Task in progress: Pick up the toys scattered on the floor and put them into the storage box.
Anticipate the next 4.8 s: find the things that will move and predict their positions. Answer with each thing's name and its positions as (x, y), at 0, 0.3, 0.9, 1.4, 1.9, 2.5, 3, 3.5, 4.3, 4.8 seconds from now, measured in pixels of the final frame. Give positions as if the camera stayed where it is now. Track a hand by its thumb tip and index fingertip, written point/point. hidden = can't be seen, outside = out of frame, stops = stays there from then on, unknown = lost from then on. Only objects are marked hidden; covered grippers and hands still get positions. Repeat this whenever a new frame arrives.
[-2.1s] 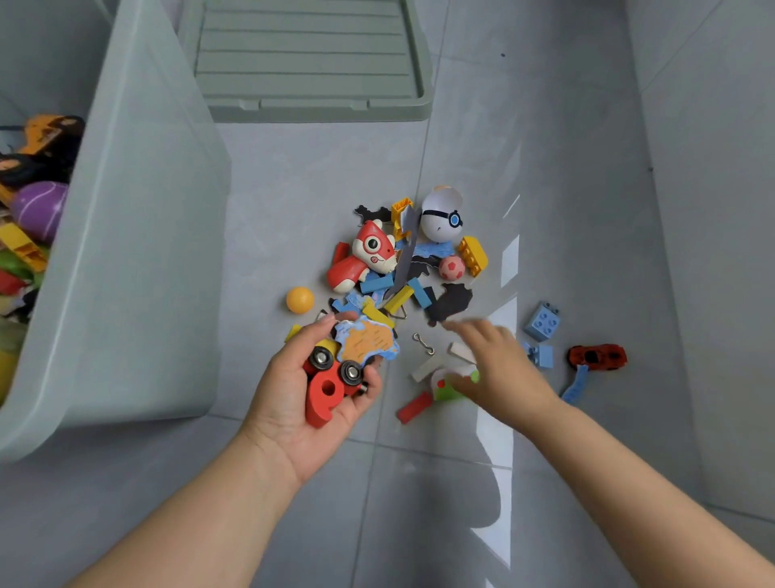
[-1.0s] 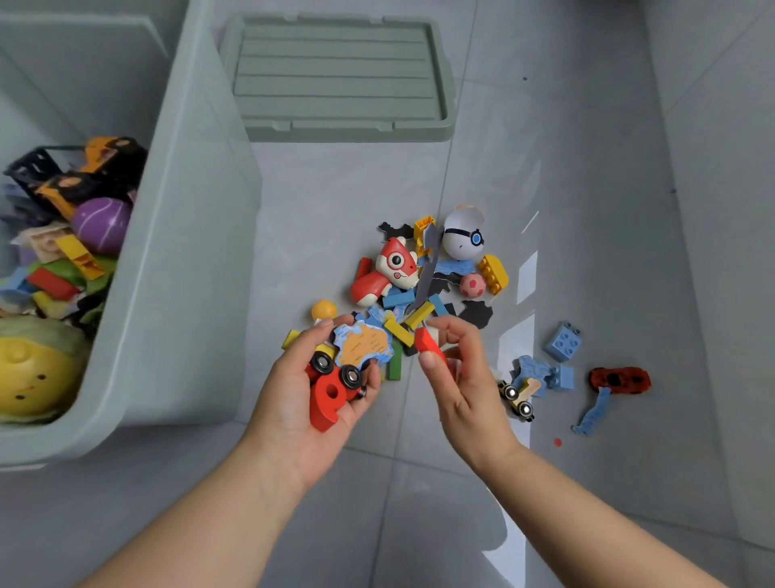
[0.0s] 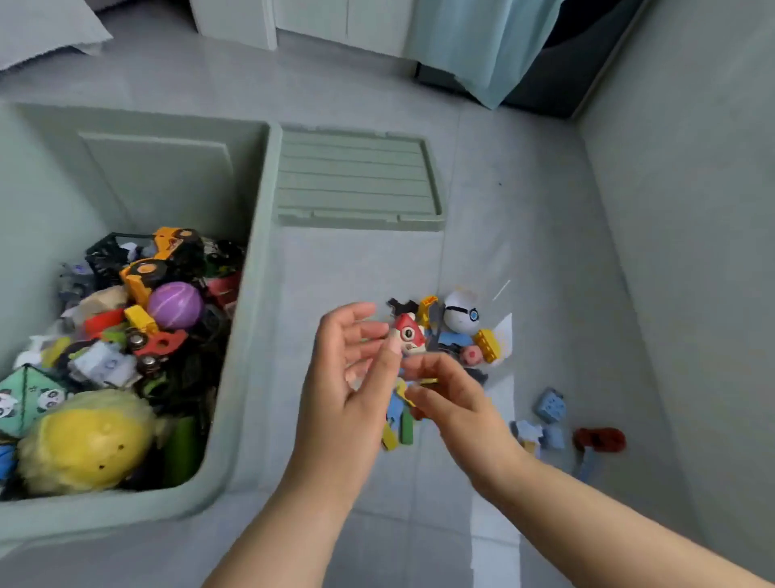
small yellow toy truck: (521, 458) (521, 458) (516, 449) (483, 476) (489, 483) (461, 471) (442, 447) (109, 371) hidden hidden
light blue patterned puzzle piece: (526, 432) (526, 432) (518, 427) (476, 440) (477, 444) (448, 436) (424, 412) (56, 327) hidden hidden
red toy sports car: (599, 439) (599, 439) (599, 439) (599, 439) (599, 439) (515, 422) (491, 391) (117, 294) hidden hidden
left hand: (403, 332)/(385, 309) (501, 446)/(487, 429) (473, 457)/(476, 456) (462, 417)/(489, 420) (479, 425)/(490, 421) (445, 408)/(463, 413) (411, 384)/(443, 389) outside/(59, 290) (429, 346)/(449, 338) (469, 413)/(492, 421)
right hand: (405, 388)/(397, 372) (524, 493)/(561, 446) (502, 451)/(510, 438) (467, 486)/(481, 408) (586, 478)/(596, 458) (501, 434)/(514, 419) (472, 392)/(468, 402) (62, 298)/(57, 303) (639, 423)/(624, 408) (563, 420)/(573, 394)

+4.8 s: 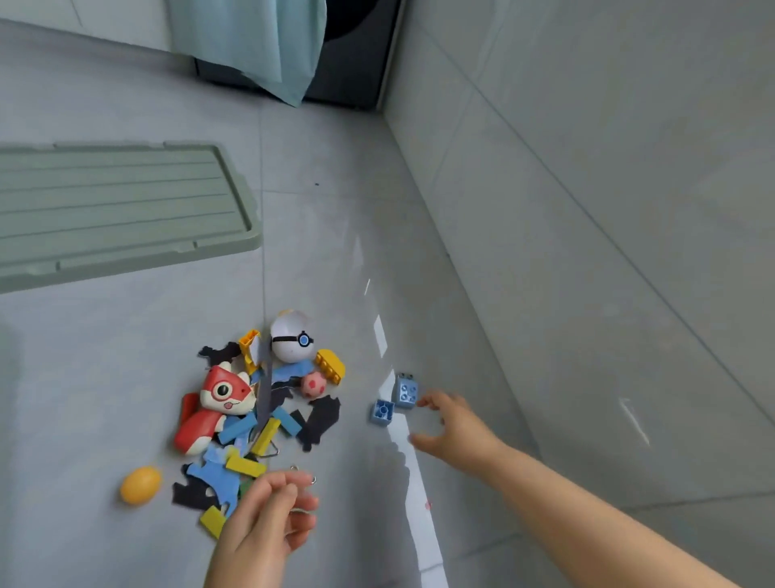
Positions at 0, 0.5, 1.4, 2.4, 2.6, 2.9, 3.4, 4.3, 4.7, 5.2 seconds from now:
small blue building brick: (383, 412) (366, 439) (223, 563) hidden hidden hidden hidden hidden hidden hidden
large blue building brick: (406, 390) (406, 390) (298, 464) (172, 560) (173, 561) (170, 558) outside outside stops
yellow wooden block: (245, 466) (245, 466) (245, 466) (273, 466) (268, 452) (272, 447) outside outside stops
yellow wooden block: (265, 436) (265, 436) (265, 436) hidden hidden hidden outside hidden hidden hidden
blue wooden block: (287, 421) (287, 421) (287, 421) (283, 435) (247, 441) (155, 459) outside hidden hidden hidden
green wooden block: (259, 506) (259, 506) (259, 506) (259, 506) (259, 506) (259, 506) (268, 503) (278, 499) (255, 488) (170, 563)
black wooden block: hidden hidden hidden hidden hidden hidden hidden hidden (257, 530) (182, 545)
left hand: (289, 483)/(313, 485) (268, 500)/(296, 509) (180, 500)/(232, 485) (150, 501)/(180, 492) (153, 502)/(186, 493) (135, 506)/(174, 495) unknown
right hand: (407, 432)/(414, 398) (367, 443)/(360, 427) (282, 493)/(272, 444) (277, 479)/(277, 458) (283, 446)/(266, 426) (282, 441)/(270, 428) outside (272, 507)/(262, 481) (256, 511)/(252, 492) (295, 461)/(316, 397)

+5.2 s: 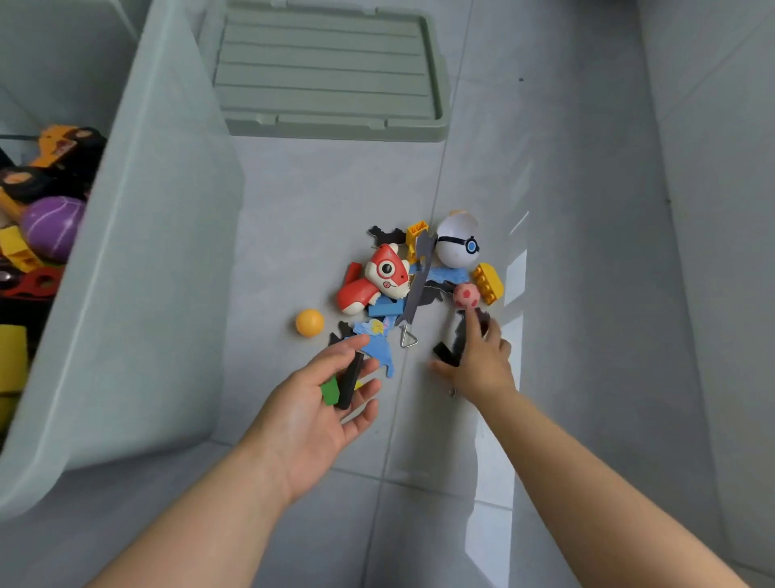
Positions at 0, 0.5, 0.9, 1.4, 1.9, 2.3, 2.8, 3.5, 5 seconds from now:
green wooden block: (329, 390) (366, 388) (365, 388) (350, 388) (201, 270) (34, 369) stops
black wooden block: (349, 379) (368, 374) (366, 375) (341, 378) (122, 243) hidden hidden hidden hidden
black-backed orange and blue puzzle piece: (472, 327) (476, 322) (510, 354) (490, 338) (315, 243) outside stops
large blue puzzle piece with yellow spot: (375, 343) (375, 343) (375, 343) (375, 343) (375, 343) (375, 343) (375, 343) (382, 338) outside
left hand: (364, 352)/(377, 339) (360, 340)/(386, 340) (344, 338)/(381, 342) (319, 345)/(353, 347) (44, 202)/(115, 190) outside (269, 320)/(305, 322) (300, 345)/(330, 348) outside/(47, 242)
right hand: (432, 359)/(467, 309) (484, 359)/(477, 330) (511, 375)/(503, 350) (517, 369)/(509, 364) (328, 253)/(312, 250) outside (346, 409)/(368, 347) (405, 351)/(390, 328) (300, 321)/(303, 304)

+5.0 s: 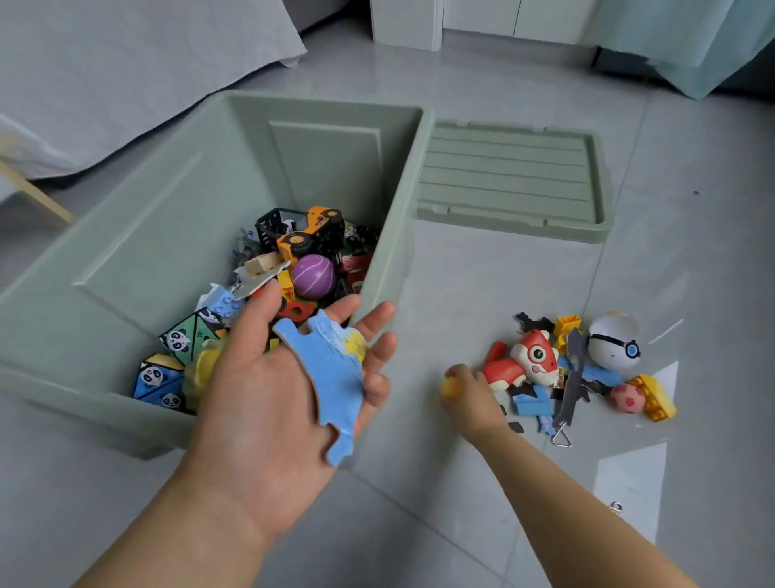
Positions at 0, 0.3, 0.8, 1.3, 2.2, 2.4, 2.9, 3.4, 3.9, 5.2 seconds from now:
large blue puzzle piece with yellow spot: (329, 373) (160, 337) hidden hidden hidden hidden hidden hidden hidden hidden
yellow wooden block: hidden (373, 286) (279, 388) stops
orange ball: (452, 388) (384, 224) (211, 326) stops
metal wire puzzle with looped ends: (616, 507) (616, 507) (616, 507) (602, 497) (516, 466) (514, 466) (572, 493) (574, 484) (561, 370) hidden
triangular metal wire puzzle: (561, 436) (561, 436) (561, 436) (561, 436) (560, 429) (588, 464) (585, 468) (580, 474) hidden hidden
red and white fox toy: (523, 363) (523, 363) (523, 363) (523, 363) (523, 363) (523, 363) (523, 363) (523, 363) (523, 363) (538, 309)
left hand: (287, 282)/(373, 296) (126, 262)/(220, 265) (368, 312)/(446, 303) (521, 418)/(551, 434) (498, 409)/(532, 416) (497, 408)/(531, 418) (563, 433)/(600, 449) (568, 436)/(596, 441) (536, 311)/(568, 300) (521, 396)/(501, 302)
right hand: (446, 383)/(449, 368) (344, 205)/(321, 179) (548, 361)/(535, 356) (616, 502)/(607, 499) (544, 423)/(569, 435) (576, 466)/(588, 473) (585, 498)/(597, 503) (663, 464)/(639, 478) (581, 469)/(573, 523) (538, 326)/(567, 275)

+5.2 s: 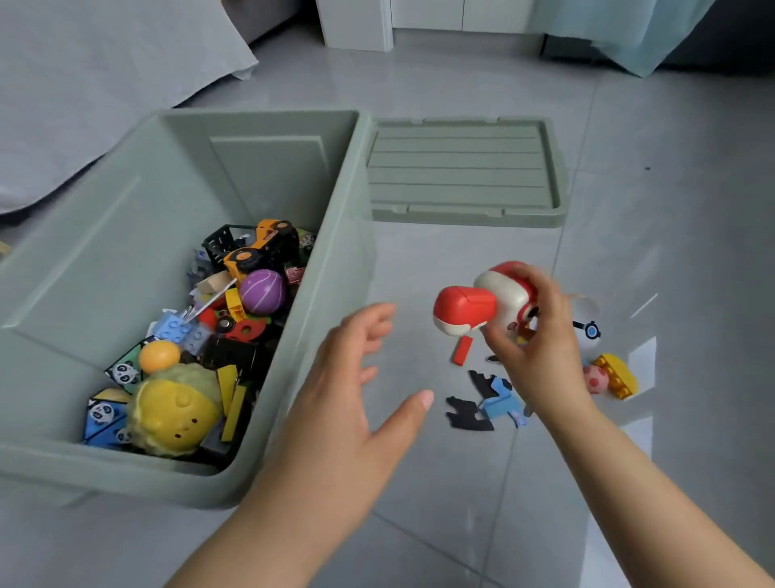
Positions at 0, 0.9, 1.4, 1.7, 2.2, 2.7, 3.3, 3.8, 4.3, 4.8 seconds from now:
red and white fox toy: (487, 303) (246, 375) stops
black notched puzzle piece: (467, 415) (467, 415) (485, 426) (500, 428) (495, 366) hidden hidden hidden hidden hidden
blue wooden block: (501, 405) (498, 424) (496, 433) (512, 444) (516, 381) (165, 338) hidden hidden hidden hidden
red wooden block: (461, 349) (461, 349) (461, 349) (461, 349) (458, 353) (454, 356) (267, 245) hidden hidden hidden
small blue notched puzzle piece: hidden hidden hidden hidden (422, 315) (422, 315) (419, 318) (416, 320) (267, 236) (256, 315)
left hand: (442, 401)/(414, 307) (422, 383)/(409, 321) (476, 432)/(465, 420) (463, 422)/(488, 425) (506, 355)/(526, 350) (200, 308)/(178, 300) (281, 332)/(252, 291) (316, 367)/(295, 327) (334, 365)/(297, 365) (348, 356)/(323, 349)
right hand: (485, 321)/(505, 268) (463, 423)/(469, 379) (504, 440)/(491, 409) (492, 449)/(495, 431) (513, 399)/(530, 352) (448, 367)/(455, 337) (252, 257)/(271, 188) (426, 329)/(418, 306) (281, 268)/(316, 187) (525, 406)/(543, 368)

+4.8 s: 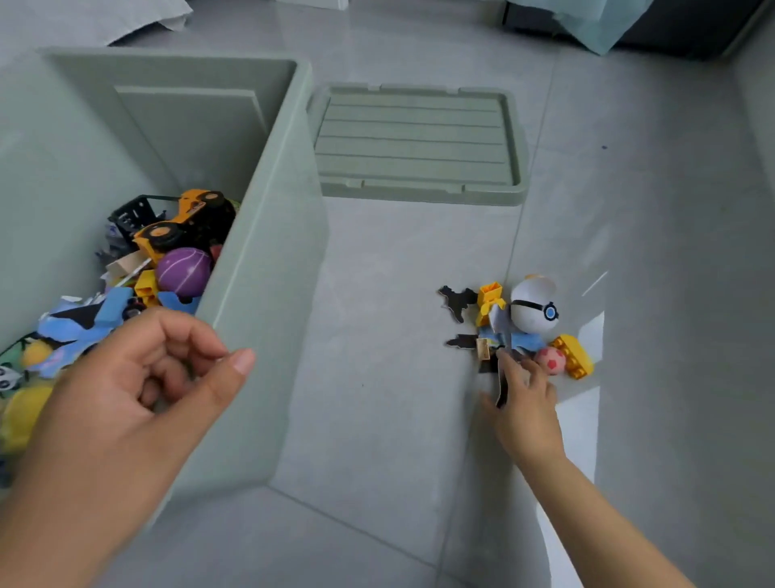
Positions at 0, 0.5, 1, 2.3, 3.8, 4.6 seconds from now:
long gray puzzle piece: (503, 364) (499, 378) (494, 401) (140, 326) hidden hidden
pointed black puzzle piece: (461, 342) (461, 342) (461, 342) (448, 384) hidden hidden
left hand: (251, 362)/(235, 349) (241, 360)/(217, 361) (427, 401)/(417, 354) (155, 345)/(156, 349) (572, 428)/(546, 363) (485, 376)/(503, 380)
right hand: (484, 392)/(502, 352) (496, 366)/(490, 342) (477, 374)/(482, 383) (478, 386)/(463, 362) (558, 385)/(588, 351) (526, 363)/(528, 340)

